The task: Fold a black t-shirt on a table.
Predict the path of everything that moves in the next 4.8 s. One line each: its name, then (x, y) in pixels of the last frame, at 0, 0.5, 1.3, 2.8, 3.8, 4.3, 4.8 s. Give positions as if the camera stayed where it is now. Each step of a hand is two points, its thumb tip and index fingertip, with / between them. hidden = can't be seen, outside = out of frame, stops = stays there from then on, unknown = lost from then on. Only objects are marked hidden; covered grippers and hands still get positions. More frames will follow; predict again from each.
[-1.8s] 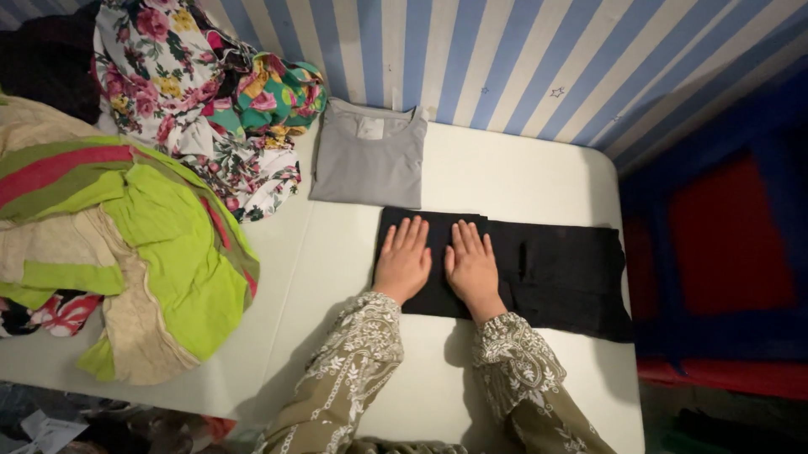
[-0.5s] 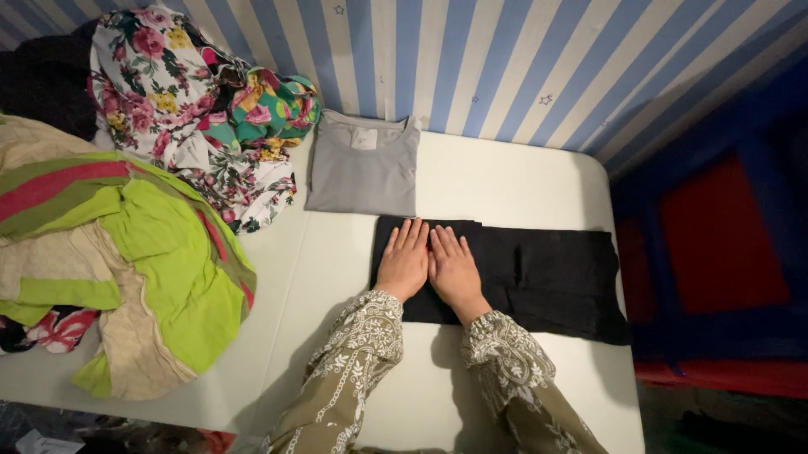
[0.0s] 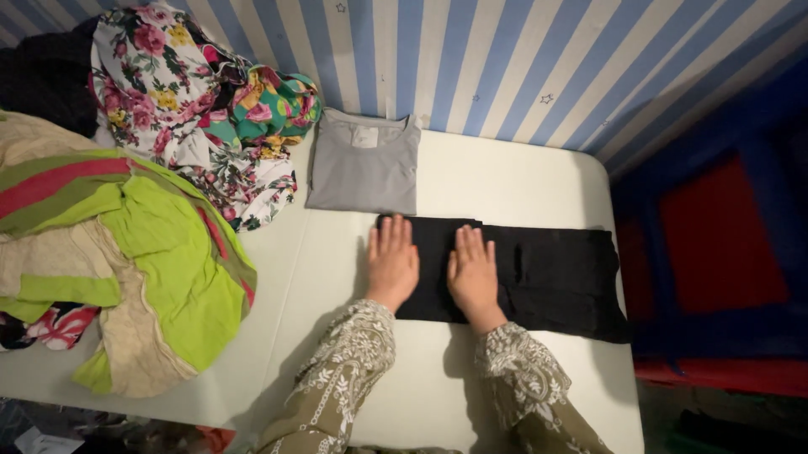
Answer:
black t-shirt: (505, 275) (505, 275) (461, 266) (488, 277) stops
left hand: (415, 248)/(409, 222) (401, 254)/(395, 229) (372, 236)/(372, 222) (474, 283)/(469, 249) (470, 268)/(468, 236) (456, 264)/(447, 232) (471, 267)/(464, 236)
right hand: (451, 254)/(457, 228) (460, 261)/(468, 238) (418, 265)/(429, 242) (529, 266)/(533, 249) (465, 258)/(464, 231) (498, 261)/(504, 235) (521, 249)/(522, 228)

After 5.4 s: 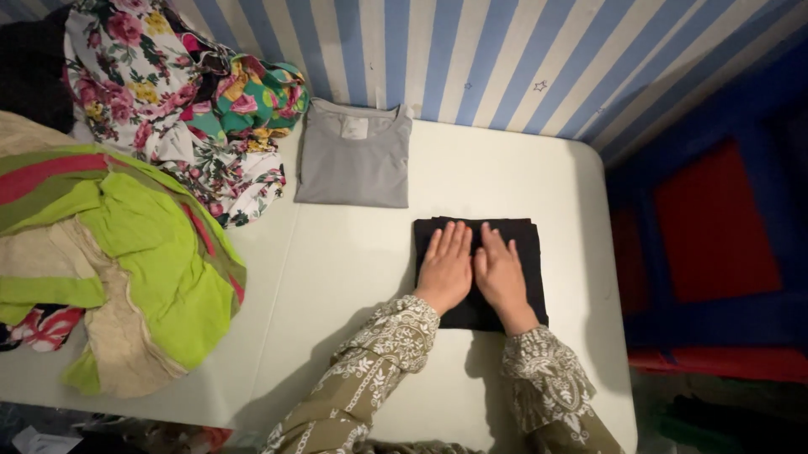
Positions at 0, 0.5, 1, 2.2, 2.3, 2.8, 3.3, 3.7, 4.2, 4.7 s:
black t-shirt: (480, 274) (480, 274) (480, 274) (480, 274) (480, 274) (480, 274) (482, 275) (477, 242) (504, 255) (465, 263)
left hand: (470, 262)/(469, 230) (456, 258)/(446, 228) (468, 282)/(460, 246) (473, 279)/(470, 244) (472, 281)/(467, 247) (473, 283)/(467, 247) (439, 245)/(415, 235) (474, 217)/(467, 202) (478, 310)/(479, 313) (411, 278)/(421, 278)
right hand: (483, 251)/(485, 225) (522, 252)/(530, 229) (501, 274)/(513, 248) (481, 261)/(486, 236) (495, 257)/(501, 234) (535, 229)/(538, 228) (513, 264)/(517, 255) (502, 264)/(492, 262) (552, 235)/(503, 231) (520, 263)/(533, 233)

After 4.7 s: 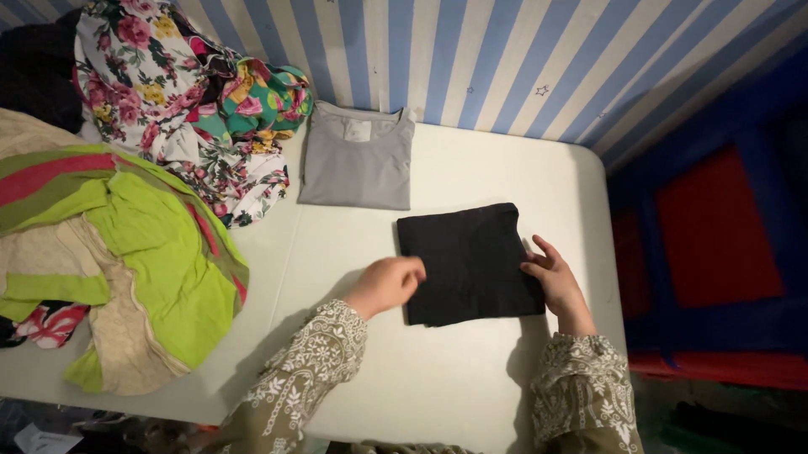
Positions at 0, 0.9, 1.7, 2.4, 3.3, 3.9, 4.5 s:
left hand: (413, 279)/(422, 279) (438, 274)/(441, 247) (436, 290)/(423, 228) (469, 329)/(472, 283) (425, 300)/(428, 298) (429, 256)/(413, 227) (449, 247)/(444, 221)
right hand: (522, 265)/(536, 236) (470, 261)/(466, 246) (436, 260)/(434, 259) (600, 244)/(603, 251) (506, 273)/(507, 260) (499, 260)/(504, 237) (476, 234)/(476, 209)

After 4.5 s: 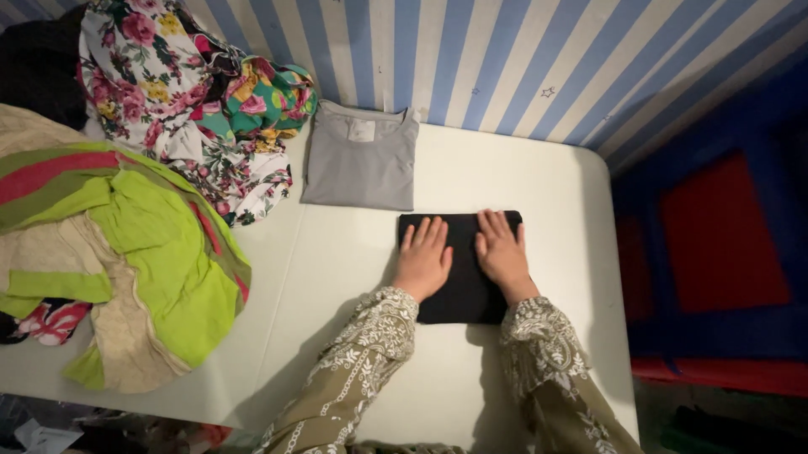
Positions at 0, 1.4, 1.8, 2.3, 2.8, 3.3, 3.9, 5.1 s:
black t-shirt: (462, 267) (468, 268) (451, 300) (453, 301) (433, 275) (393, 192) (392, 130) (371, 145)
left hand: (450, 250)/(446, 223) (439, 232)/(432, 214) (410, 303)/(388, 295) (432, 289)/(415, 283) (402, 268)/(398, 239) (365, 195)/(355, 154) (350, 125)/(339, 97) (389, 150)/(384, 116)
right hand: (477, 237)/(477, 211) (508, 285)/(531, 270) (514, 260)/(522, 242) (492, 298)/(507, 305) (489, 255)/(492, 261) (444, 194)/(451, 169) (445, 126)/(453, 101) (402, 159)/(414, 131)

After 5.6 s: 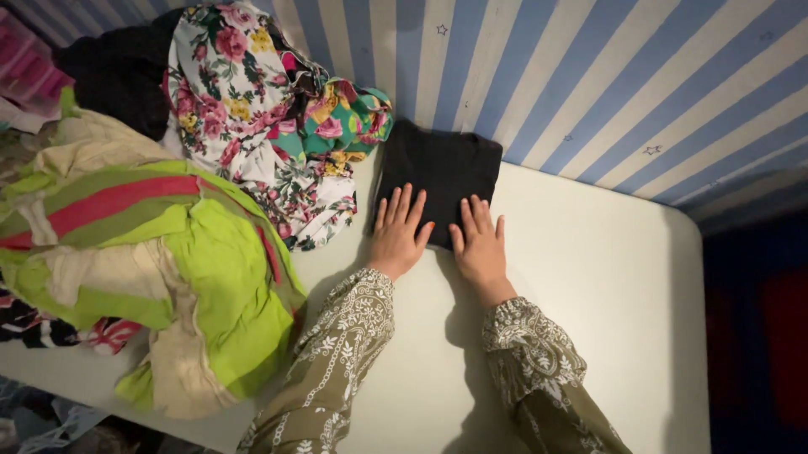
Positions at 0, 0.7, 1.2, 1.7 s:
lime green, beige and red garment: (158, 259) (158, 259) (158, 259) (141, 229)
left hand: (432, 221)/(423, 189) (379, 223)/(372, 211) (321, 186)/(307, 163) (196, 186)/(181, 167)
right hand: (452, 225)/(464, 198) (452, 257)/(451, 231) (459, 261)/(457, 232) (461, 259)/(463, 232)

